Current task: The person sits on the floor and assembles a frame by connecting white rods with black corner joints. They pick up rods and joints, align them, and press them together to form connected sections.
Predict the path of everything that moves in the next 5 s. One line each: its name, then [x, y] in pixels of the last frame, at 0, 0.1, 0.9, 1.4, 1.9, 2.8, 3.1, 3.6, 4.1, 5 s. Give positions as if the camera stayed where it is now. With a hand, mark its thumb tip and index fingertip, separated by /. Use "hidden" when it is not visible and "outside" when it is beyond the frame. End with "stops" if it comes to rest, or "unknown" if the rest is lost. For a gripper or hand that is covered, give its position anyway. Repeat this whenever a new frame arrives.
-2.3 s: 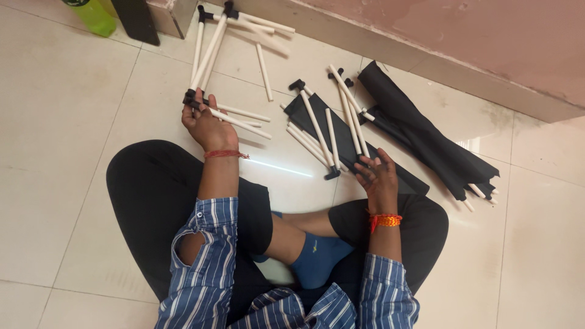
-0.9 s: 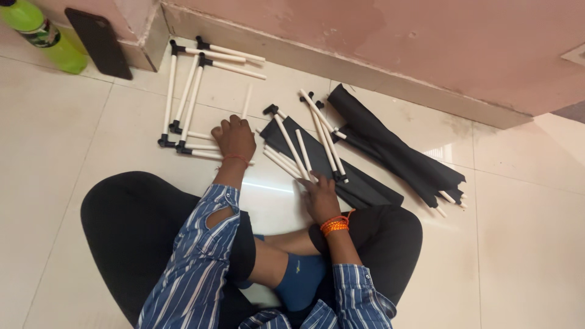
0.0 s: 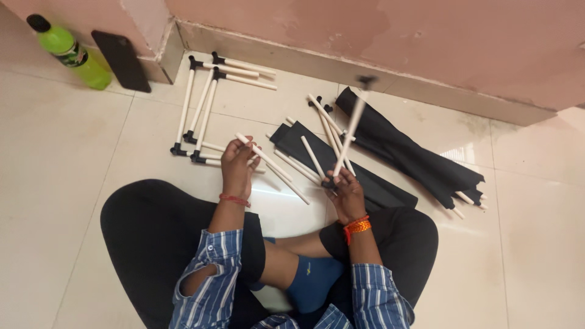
short white rod: [264, 157] [270, 158] [289, 157] [288, 158] [288, 159] [290, 164] [286, 158] [272, 171] [284, 173] [271, 167]
white rod with black joints on both ends: [350, 135] [368, 141] [367, 138] [358, 135] [354, 137] [351, 129] [350, 133] [356, 130] [381, 169] [337, 156]
left hand: [252, 144]/[251, 138] [255, 146]/[255, 141] [275, 147]/[267, 143] [278, 146]/[274, 145] [280, 148]/[277, 147] [278, 155]/[270, 146] [278, 150]/[277, 144] [281, 155]/[282, 153] [296, 165]/[298, 157] [279, 152]/[286, 144]
right hand: [336, 179]/[336, 168] [339, 178]/[341, 167] [335, 177]/[341, 166] [331, 179]/[338, 164] [330, 180]/[336, 166] [337, 180]/[338, 160] [332, 180]/[335, 160] [330, 181]/[339, 162] [327, 183]/[338, 179] [363, 178]/[371, 161]

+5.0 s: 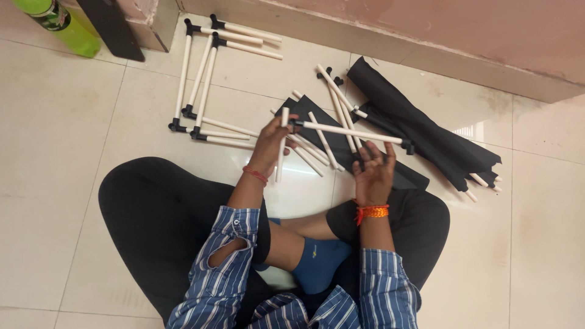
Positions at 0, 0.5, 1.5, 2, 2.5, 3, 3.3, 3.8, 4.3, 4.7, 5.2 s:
short white rod: [282, 144] [274, 141] [286, 146] [289, 147] [267, 139] [276, 141] [268, 140] [267, 142] [312, 148] [330, 175] [326, 173]
white rod with black joints on both ends: [352, 133] [346, 133] [346, 148] [358, 150] [321, 114] [327, 122] [328, 128] [315, 141] [353, 115] [338, 114] [330, 118]
left hand: [289, 128]/[297, 119] [275, 114]/[286, 125] [303, 136]/[305, 125] [306, 142]/[309, 128] [269, 111]/[275, 113] [287, 121]/[286, 113] [281, 117]/[279, 111] [270, 111]/[261, 108] [316, 155]/[319, 135] [328, 179]/[336, 169] [328, 179]/[335, 169]
right hand: [380, 159]/[389, 140] [399, 159]/[410, 151] [335, 168]/[324, 157] [363, 157]/[358, 152] [399, 160]/[406, 149] [384, 158]/[396, 145] [391, 159]/[403, 146] [370, 156]/[353, 155] [381, 157]/[375, 149] [366, 159]/[364, 149] [360, 159]/[360, 143]

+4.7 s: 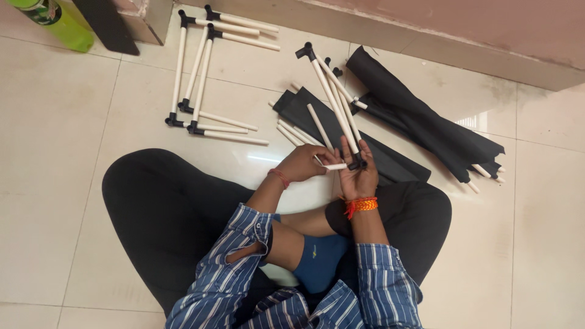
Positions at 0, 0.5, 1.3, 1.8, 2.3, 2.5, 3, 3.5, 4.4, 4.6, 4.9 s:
short white rod: [327, 167] [324, 166] [326, 169] [326, 167] [329, 167] [328, 168] [313, 176] [312, 181] [315, 173] [328, 197] [322, 227]
white rod with black joints on both ends: [335, 106] [327, 110] [345, 109] [340, 115] [344, 111] [343, 111] [351, 113] [351, 116] [368, 122] [337, 134] [312, 149]
short white rod: [297, 135] [297, 135] [297, 135] [297, 135] [297, 135] [297, 135] [297, 135] [297, 135] [276, 108] [262, 105] [232, 102]
left hand: [326, 172]/[333, 162] [326, 172]/[333, 162] [328, 175]/[334, 164] [329, 171]/[334, 163] [331, 172]/[333, 163] [327, 171]/[329, 165] [322, 168]/[323, 165] [307, 165]/[305, 149] [287, 120]/[278, 105] [277, 109]/[265, 101] [248, 101]/[232, 97]
right hand: [364, 151]/[361, 141] [357, 151]/[358, 135] [359, 154]/[368, 139] [356, 153]/[357, 129] [352, 152]/[353, 131] [350, 152]/[349, 131] [348, 157]/[353, 138] [353, 146]/[351, 141] [365, 146]/[358, 138] [347, 154]/[334, 147] [327, 165]/[314, 163]

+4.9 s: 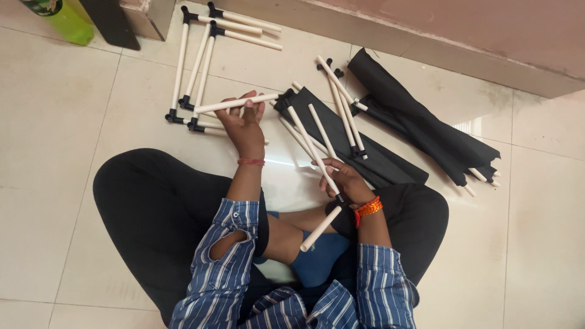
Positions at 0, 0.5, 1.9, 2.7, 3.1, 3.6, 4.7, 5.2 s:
short white rod: [321, 228] [318, 230] [292, 241] [266, 272] [293, 286] [254, 256] [305, 195] [310, 198]
white rod with black joints on both ends: [313, 150] [313, 149] [311, 165] [306, 213] [314, 219] [309, 199] [374, 170] [372, 165]
short white rod: [236, 103] [236, 103] [249, 105] [314, 131] [316, 135] [288, 118] [371, 109] [363, 103]
left hand: [250, 101]/[233, 97] [248, 101]/[227, 97] [269, 101]/[262, 99] [322, 145]/[323, 138] [322, 149]/[323, 141] [308, 124]/[303, 121] [296, 161]/[310, 158] [297, 186]/[308, 189]
right hand: [327, 167]/[314, 164] [327, 166]/[315, 164] [318, 177]/[312, 177] [319, 164]/[319, 155] [319, 167]/[320, 156] [318, 161]/[313, 154] [381, 152]/[376, 139] [374, 149]/[379, 133]

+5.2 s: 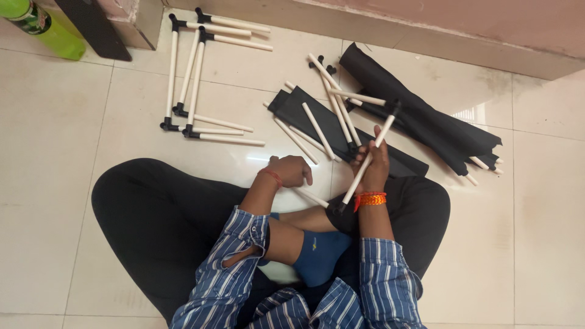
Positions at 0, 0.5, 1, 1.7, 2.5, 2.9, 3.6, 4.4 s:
short white rod: [309, 196] [293, 209] [333, 184] outside [227, 16] stops
white rod with black joints on both ends: [368, 159] [334, 160] [325, 114] [183, 50] [179, 63] [191, 64] stops
short white rod: [356, 97] [286, 94] [250, 90] [230, 117] [218, 120] [236, 119] stops
white rod with black joints on both ends: [337, 109] [337, 109] [337, 109] [337, 109] [337, 109] [334, 104] [329, 113] [351, 101]
long white rod: [348, 120] [348, 120] [348, 120] [348, 120] [348, 120] [348, 120] [332, 132] [328, 131]
left hand: [295, 184]/[307, 186] [289, 118]/[278, 89] [250, 99]/[247, 95] [237, 114]/[233, 117] [240, 118]/[222, 118] [263, 115]/[241, 104] [311, 142]/[305, 133] [294, 156]/[305, 143]
right hand: [371, 143]/[375, 127] [324, 168]/[320, 142] [419, 154]/[374, 126] [412, 147]/[389, 128] [377, 141]/[380, 132] [350, 140]/[361, 125] [330, 157]/[331, 148] [329, 153]/[327, 142]

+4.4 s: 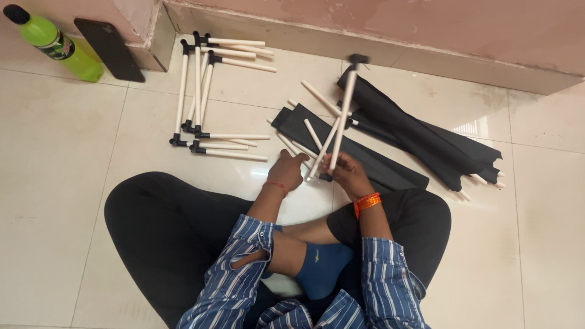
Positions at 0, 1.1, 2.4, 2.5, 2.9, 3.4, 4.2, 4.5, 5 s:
white rod with black joints on both ends: [343, 119] [375, 119] [352, 119] [350, 117] [346, 112] [345, 120] [326, 133] [332, 134] [323, 139]
short white rod: [294, 152] [309, 154] [311, 159] [311, 160] [311, 162] [321, 173] [315, 196] [310, 189] [365, 168]
short white rod: [314, 137] [314, 137] [314, 137] [314, 137] [314, 137] [314, 137] [304, 143] [278, 127] [256, 119]
left hand: [296, 171]/[306, 160] [309, 155]/[315, 149] [315, 160]/[318, 156] [316, 161]/[318, 158] [314, 164]/[316, 161] [322, 164]/[319, 143] [317, 171]/[314, 160] [294, 145]/[277, 111] [263, 124]/[259, 111]
right hand: [329, 169]/[327, 158] [345, 157]/[350, 140] [354, 155]/[347, 138] [353, 155]/[347, 138] [350, 156]/[349, 138] [356, 155]/[353, 143] [345, 161]/[340, 165] [347, 160]/[341, 156] [343, 165]/[331, 162]

